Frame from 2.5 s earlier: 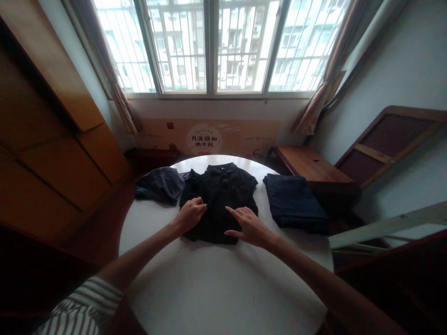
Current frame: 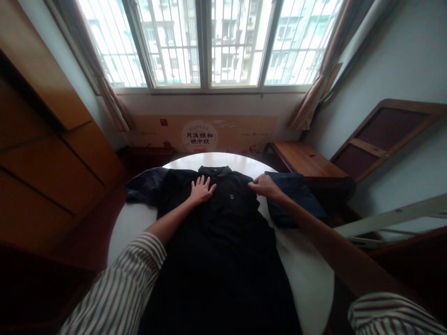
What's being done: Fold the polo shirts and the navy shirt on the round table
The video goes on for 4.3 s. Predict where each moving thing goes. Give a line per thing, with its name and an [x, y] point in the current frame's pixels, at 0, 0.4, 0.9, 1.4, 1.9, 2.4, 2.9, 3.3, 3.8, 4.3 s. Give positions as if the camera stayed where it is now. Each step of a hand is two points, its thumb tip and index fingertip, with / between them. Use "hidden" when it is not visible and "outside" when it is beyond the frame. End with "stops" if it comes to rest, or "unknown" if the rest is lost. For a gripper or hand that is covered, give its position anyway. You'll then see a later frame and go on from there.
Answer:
black polo shirt: [222, 242] [223, 242] [221, 232] [222, 221] [217, 225] [219, 234] [217, 242] [219, 231] [222, 235] [221, 230]
left hand: [216, 185]/[209, 178] [216, 185]/[210, 177] [214, 173]/[208, 167] [212, 215]/[210, 218] [162, 286]/[183, 277] [144, 291]/[165, 285] [183, 202]/[186, 198] [175, 172]/[173, 167] [204, 179]/[202, 173] unknown
right hand: [248, 184]/[253, 185] [258, 177]/[259, 180] [221, 182]/[226, 173] [242, 232]/[244, 231] [288, 292]/[267, 285] [302, 292]/[276, 282] [221, 294]/[224, 285] [166, 299]/[161, 261] outside/[148, 287] [262, 177]/[273, 170]

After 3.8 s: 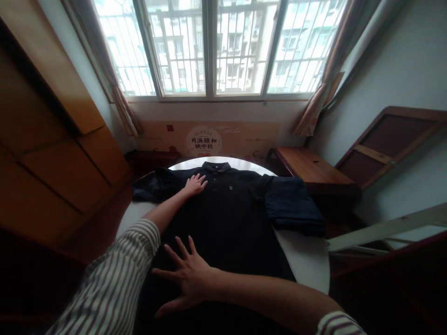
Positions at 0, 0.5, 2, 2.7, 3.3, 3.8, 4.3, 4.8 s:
black polo shirt: [220, 233] [220, 231] [219, 229] [218, 229] [213, 230] [211, 234] [219, 235] [217, 227]
right hand: [159, 328]/[150, 277] [262, 180]/[272, 175] [230, 171]/[230, 173] [220, 188]/[226, 180] [210, 213]/[211, 198] [215, 233]/[213, 218] [231, 182]/[230, 180] [232, 174]/[234, 171]

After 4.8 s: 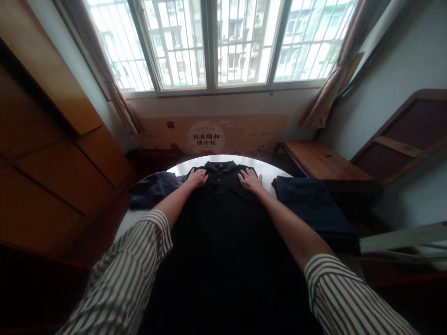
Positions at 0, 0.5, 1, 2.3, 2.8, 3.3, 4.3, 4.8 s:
black polo shirt: [223, 237] [226, 240] [224, 253] [224, 262] [220, 264] [216, 267] [237, 242] [249, 255]
left hand: [208, 176]/[206, 172] [214, 182]/[216, 176] outside outside unknown
right hand: [238, 175]/[241, 171] [239, 179]/[238, 173] outside outside unknown

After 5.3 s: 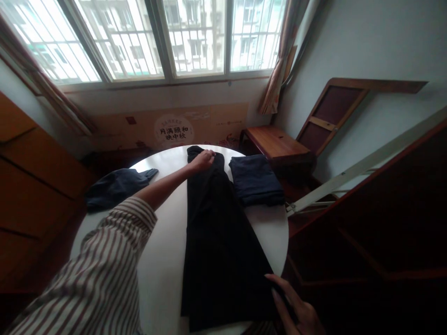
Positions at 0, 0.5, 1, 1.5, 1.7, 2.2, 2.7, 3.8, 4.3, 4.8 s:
black polo shirt: [220, 231] [218, 229] [215, 235] [217, 237] [214, 245] [202, 209] [210, 191] [207, 195] [188, 203] [177, 206]
left hand: [216, 159]/[216, 157] [192, 321]/[198, 296] outside [187, 314]/[203, 312] [177, 322]/[192, 322] [163, 174]/[172, 176] [184, 160]/[185, 159] [196, 182]/[191, 183] [174, 193]/[172, 187] [150, 191]/[148, 182]

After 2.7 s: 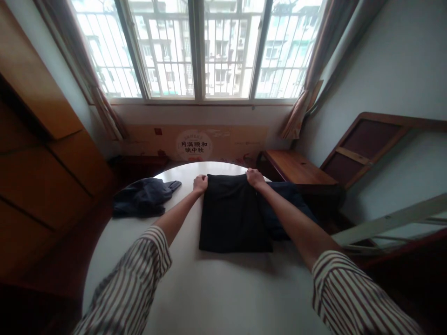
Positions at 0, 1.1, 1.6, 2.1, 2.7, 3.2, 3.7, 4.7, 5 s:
black polo shirt: [233, 214] [230, 218] [210, 225] [208, 231] [219, 238] [223, 240] [220, 238] [215, 247] [217, 244]
left hand: [208, 177]/[209, 177] [220, 202]/[214, 202] [199, 211]/[196, 204] [185, 209]/[181, 198] [199, 227]/[193, 213] [216, 251]/[214, 226] [199, 230]/[194, 220] [209, 240]/[208, 221] [190, 224]/[183, 212]
right hand: [237, 176]/[239, 169] [243, 213]/[248, 205] [223, 209]/[231, 210] [239, 214]/[251, 189] [235, 219]/[238, 197] [219, 217]/[217, 206] [232, 225]/[231, 214] [215, 236]/[216, 217] [234, 219]/[242, 206]

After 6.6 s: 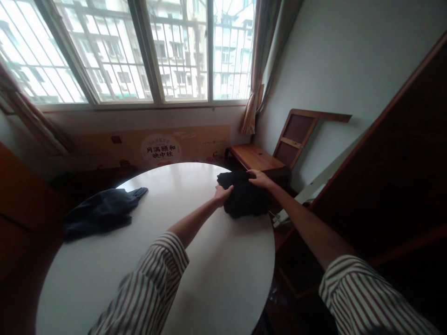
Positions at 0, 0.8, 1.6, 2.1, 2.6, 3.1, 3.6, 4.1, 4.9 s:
black polo shirt: [243, 192] [220, 195] stops
grey-navy shirt with white piping: [101, 211] [101, 211] [151, 234] [165, 240] [159, 253] [182, 235] [168, 239] [182, 240] [157, 236]
left hand: [241, 180]/[231, 177] [175, 200]/[172, 193] [128, 201]/[141, 205] [153, 235]/[149, 218] [104, 203]/[112, 202] [154, 232]/[149, 224] [172, 252]/[187, 242] [188, 229]/[192, 224] [103, 224]/[100, 228]
right hand: [250, 177]/[245, 169] [202, 195]/[202, 192] [185, 213]/[183, 214] [174, 231]/[172, 218] [197, 197]/[193, 193] [203, 209]/[200, 195] [190, 229]/[182, 227] [201, 195]/[198, 198] [201, 198]/[191, 192]

